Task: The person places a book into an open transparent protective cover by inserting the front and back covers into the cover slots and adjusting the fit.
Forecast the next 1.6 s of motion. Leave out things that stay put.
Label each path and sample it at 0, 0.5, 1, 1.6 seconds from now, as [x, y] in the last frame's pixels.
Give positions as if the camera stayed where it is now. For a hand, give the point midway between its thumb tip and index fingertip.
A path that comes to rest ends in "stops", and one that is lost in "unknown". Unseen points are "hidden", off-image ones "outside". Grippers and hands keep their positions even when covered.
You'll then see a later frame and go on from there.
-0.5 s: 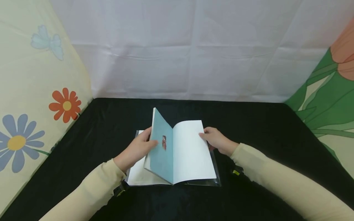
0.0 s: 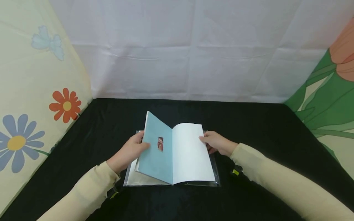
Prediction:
left hand: [158, 137] [151, 141] [147, 149] [149, 147]

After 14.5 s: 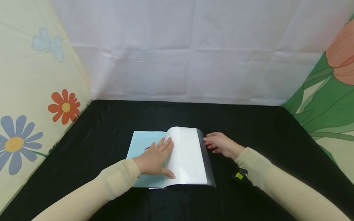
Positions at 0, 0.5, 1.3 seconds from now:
blue illustrated book: [166, 158] [166, 157] [157, 156]
transparent protective book cover: [170, 158] [168, 157] [159, 156]
left hand: [181, 159] [174, 146] [164, 133]
right hand: [213, 137] [212, 128] [191, 132]

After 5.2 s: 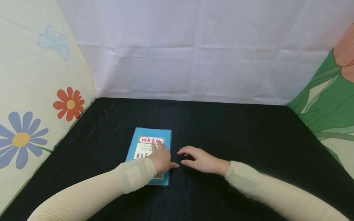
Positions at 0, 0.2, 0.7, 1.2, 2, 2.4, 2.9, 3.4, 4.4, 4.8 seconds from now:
blue illustrated book: [149, 155] [149, 155] [148, 155] [147, 152] [164, 146] [166, 139] [168, 132] [168, 129] [176, 136] [181, 139]
transparent protective book cover: [149, 155] [149, 155] [148, 155] [147, 152] [164, 146] [166, 139] [168, 132] [168, 129] [176, 136] [180, 139]
left hand: [179, 156] [178, 155] [176, 155] [174, 151] [169, 126] [168, 119] [166, 113] [164, 111] [166, 124] [169, 133]
right hand: [186, 158] [187, 159] [187, 159] [187, 158] [186, 153] [188, 148] [190, 138] [188, 133] [201, 137] [205, 138]

